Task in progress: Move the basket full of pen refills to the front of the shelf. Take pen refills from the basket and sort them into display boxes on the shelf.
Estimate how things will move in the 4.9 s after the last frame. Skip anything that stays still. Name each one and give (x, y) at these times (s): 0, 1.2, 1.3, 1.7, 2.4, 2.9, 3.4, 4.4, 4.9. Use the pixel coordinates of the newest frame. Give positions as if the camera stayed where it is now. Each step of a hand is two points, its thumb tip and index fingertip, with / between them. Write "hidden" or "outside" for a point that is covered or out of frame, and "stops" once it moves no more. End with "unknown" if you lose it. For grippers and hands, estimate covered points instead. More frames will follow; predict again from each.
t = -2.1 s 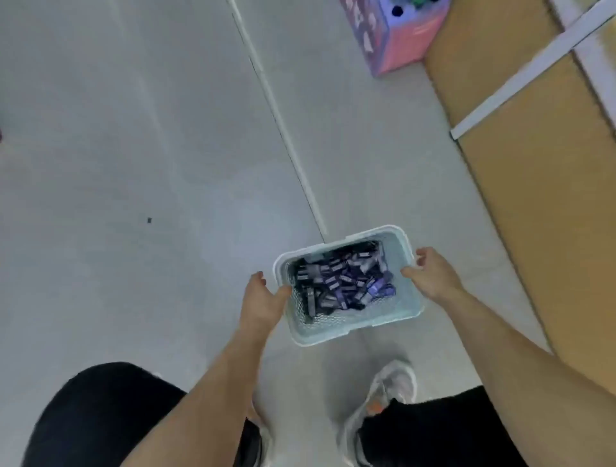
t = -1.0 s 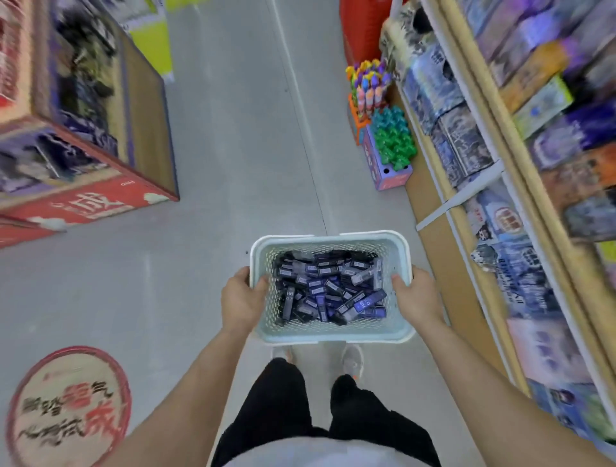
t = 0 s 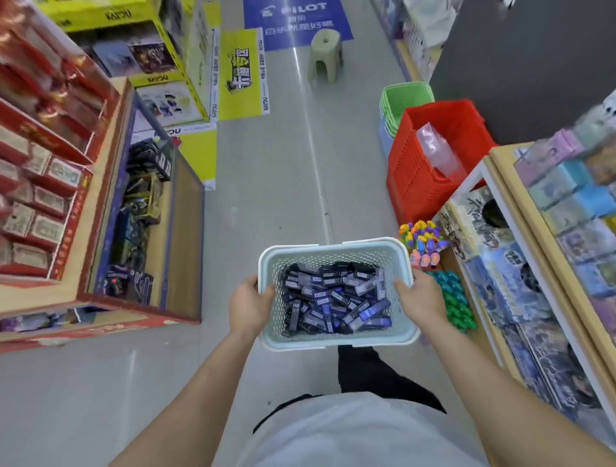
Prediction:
light blue plastic basket: (338, 294) (304, 34) (306, 23) outside outside outside outside (386, 39) (383, 54)
left hand: (272, 284)/(270, 286) (266, 23)/(265, 26) (269, 11)/(268, 14) outside outside outside outside (392, 24)/(391, 26) (387, 41)/(389, 42)
right hand: (396, 281)/(396, 279) (337, 22)/(338, 26) (337, 14)/(337, 14) outside outside outside outside (389, 45)/(387, 46) (384, 60)/(386, 64)

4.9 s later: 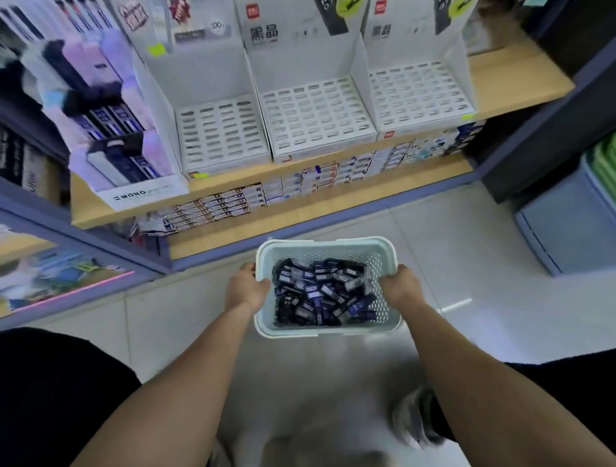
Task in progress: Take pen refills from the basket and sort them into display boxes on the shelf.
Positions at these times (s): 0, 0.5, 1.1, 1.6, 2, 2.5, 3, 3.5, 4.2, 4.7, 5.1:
handful of refill cases: hidden hidden hidden hidden hidden (297, 267) (311, 277) (312, 277) (311, 273) (311, 272) (305, 274)
left hand: (267, 279)/(262, 270) (322, 290)/(306, 258) (324, 288)/(307, 267) (319, 289)/(308, 265) (310, 276)/(308, 263) (300, 270)/(303, 267) (308, 285)/(319, 275) (303, 275)/(310, 267) (317, 271)/(302, 260) (314, 271)/(303, 261) (314, 276)/(304, 264)
right hand: (388, 280)/(391, 274) (328, 294)/(340, 259) (325, 294)/(337, 258) (324, 295)/(332, 266) (322, 293)/(327, 271) (323, 282)/(326, 285) (314, 282)/(316, 285) (315, 284)/(319, 277) (318, 293)/(315, 290) (318, 283)/(321, 289) (312, 294)/(316, 283)

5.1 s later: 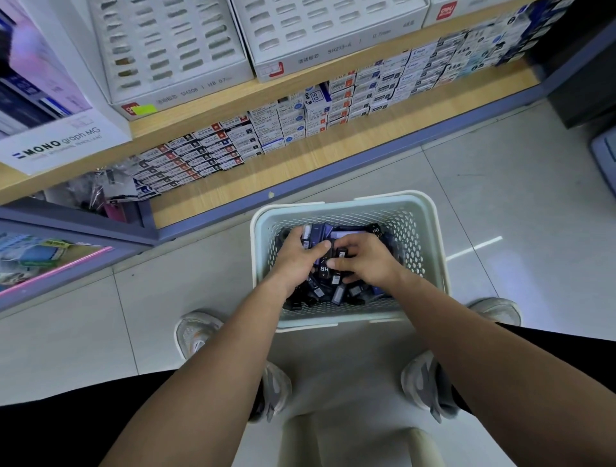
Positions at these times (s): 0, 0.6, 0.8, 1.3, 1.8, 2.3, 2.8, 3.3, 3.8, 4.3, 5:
handful of refill cases: (317, 239) (316, 234) (320, 232) (267, 120) outside outside outside outside outside outside outside
black refill case: hidden (351, 239) (356, 233) (391, 161) outside outside outside outside outside outside outside
black refill case: hidden (325, 262) (329, 267) (321, 230) (358, 76) outside outside outside outside outside outside
left hand: (328, 242)/(314, 226) (327, 237)/(315, 227) (334, 236)/(319, 220) (316, 131)/(296, 104) outside outside outside outside outside outside outside
right hand: (326, 264)/(331, 249) (340, 246)/(349, 238) (350, 240)/(356, 234) (432, 174)/(446, 120) outside outside outside outside outside outside outside

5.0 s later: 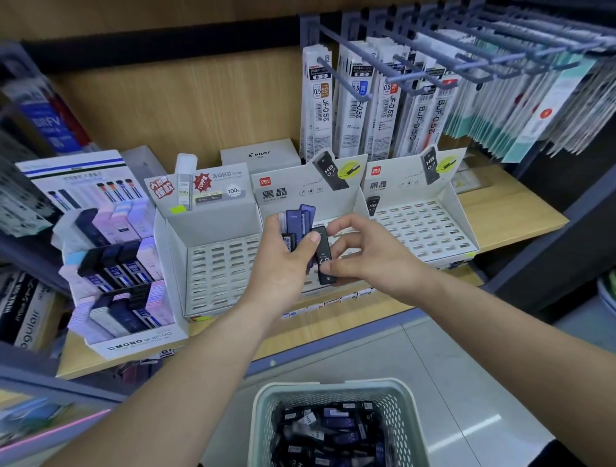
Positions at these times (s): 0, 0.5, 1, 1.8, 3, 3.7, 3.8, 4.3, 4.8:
handful of refill cases: (296, 227) (309, 241) (317, 248) (313, 243) (303, 249) (246, 262) (242, 262) (231, 257) (231, 253)
black refill case: (324, 256) (384, 207) (383, 211) (376, 213) hidden (375, 211) stops
blue refill case: (307, 220) (320, 237) (327, 245) (326, 242) (345, 237) (286, 220) (280, 222) (275, 221) (275, 220)
blue refill case: hidden hidden hidden hidden (312, 250) (256, 261) (251, 261) (241, 255) (265, 243)
blue refill case: hidden hidden hidden hidden (302, 247) (245, 259) (240, 259) (228, 256) (234, 250)
left hand: (312, 227)/(305, 216) (322, 246)/(316, 237) (331, 252)/(327, 245) (326, 248)/(323, 239) (317, 257)/(311, 245) (261, 271)/(257, 260) (258, 271)/(253, 261) (248, 264)/(241, 253) (251, 255)/(248, 247)
right hand: (322, 270)/(325, 241) (388, 204)/(403, 192) (397, 208)/(389, 203) (378, 207)/(369, 200) (357, 218)/(357, 208) (298, 213)/(290, 207) (288, 213)/(280, 207) (278, 217)/(267, 202) (285, 232)/(281, 227)

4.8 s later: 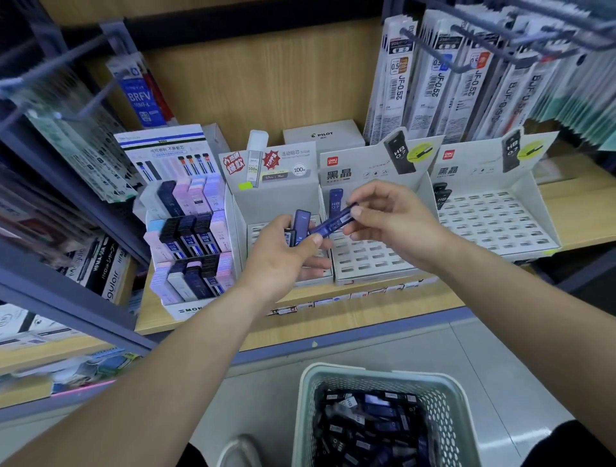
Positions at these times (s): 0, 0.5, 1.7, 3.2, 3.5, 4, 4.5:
handful of refill cases: (298, 230) (331, 225) (390, 238) (370, 228) (384, 236) stops
blue refill case: (334, 222) (366, 248) (451, 192) (462, 189) stops
blue refill case: (301, 227) (337, 223) (402, 235) (434, 231) (478, 196) (468, 194) (462, 196)
translucent grey refill case: hidden hidden hidden (375, 224) (389, 231) (397, 233) (395, 230)
black refill case: hidden hidden (380, 245) (362, 236) (379, 242) (387, 245) (384, 242)
left hand: (318, 234)/(315, 226) (348, 234)/(344, 220) (404, 243)/(406, 234) (394, 235)/(388, 228) (386, 254)/(399, 237) (399, 248)/(405, 240) (397, 244)/(403, 238)
right hand: (353, 213)/(350, 208) (365, 257)/(353, 219) (464, 191)/(453, 181) (437, 238)/(420, 210) (481, 204)/(467, 175) (470, 193)/(476, 182) (472, 192)/(468, 185)

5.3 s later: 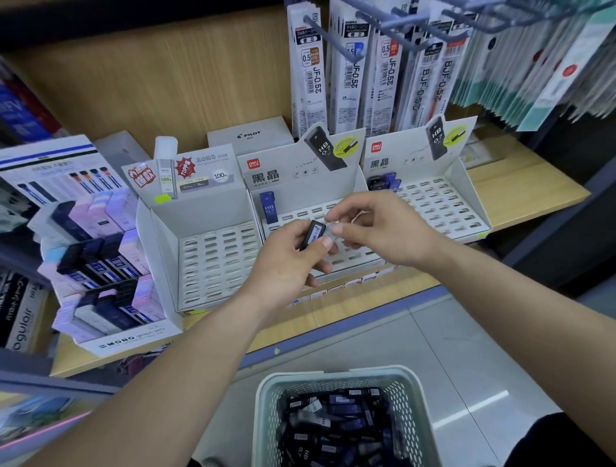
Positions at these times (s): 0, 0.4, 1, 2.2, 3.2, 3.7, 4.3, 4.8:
translucent grey refill case: (330, 231) (323, 235) (328, 237) (404, 182) (403, 180) (403, 180) hidden hidden
black refill case: (313, 236) (290, 230) (293, 226) (333, 232) (313, 236) (307, 247) (394, 189) (386, 202)
left hand: (327, 235)/(331, 232) (310, 231)/(309, 227) (317, 236)/(311, 230) (330, 239)/(334, 228) (321, 250)/(306, 237) (302, 247)/(288, 223) (356, 262)/(350, 234) (350, 268)/(344, 241)
right hand: (334, 226)/(329, 221) (337, 234)/(339, 230) (335, 233)/(339, 223) (411, 171)/(401, 165) (332, 215)/(328, 219) (312, 255)/(307, 225) (404, 187)/(403, 180) (394, 202)/(388, 199)

